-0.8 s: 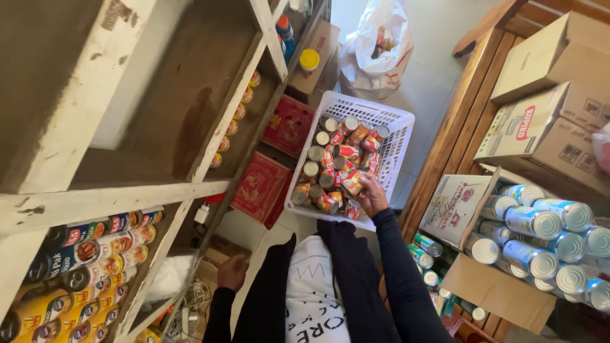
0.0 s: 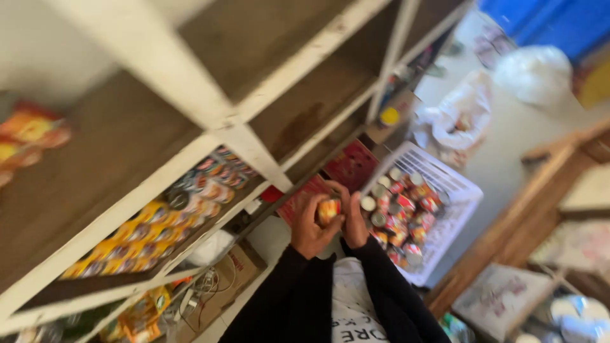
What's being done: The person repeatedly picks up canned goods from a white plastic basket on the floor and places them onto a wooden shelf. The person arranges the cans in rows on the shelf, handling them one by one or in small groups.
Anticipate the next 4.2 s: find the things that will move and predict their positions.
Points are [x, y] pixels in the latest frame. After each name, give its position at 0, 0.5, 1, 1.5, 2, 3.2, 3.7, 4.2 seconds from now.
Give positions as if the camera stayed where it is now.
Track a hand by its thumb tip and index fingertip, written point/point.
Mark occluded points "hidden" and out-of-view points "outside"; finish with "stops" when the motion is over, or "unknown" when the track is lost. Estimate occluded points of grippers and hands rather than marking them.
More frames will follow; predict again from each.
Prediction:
small red and yellow can: [329, 210] [254, 238] [117, 295] outside hidden hidden hidden hidden
left hand: [343, 216]/[329, 195] [246, 236]/[233, 217] [77, 312]/[67, 306] outside outside outside [15, 237]/outside [217, 222]/[218, 208]
right hand: [358, 194]/[327, 185] [265, 221]/[251, 181] [142, 313]/[102, 261] [12, 312]/outside [13, 291]/outside [20, 290]/outside [54, 267]/[70, 241] [217, 252]/[215, 231]

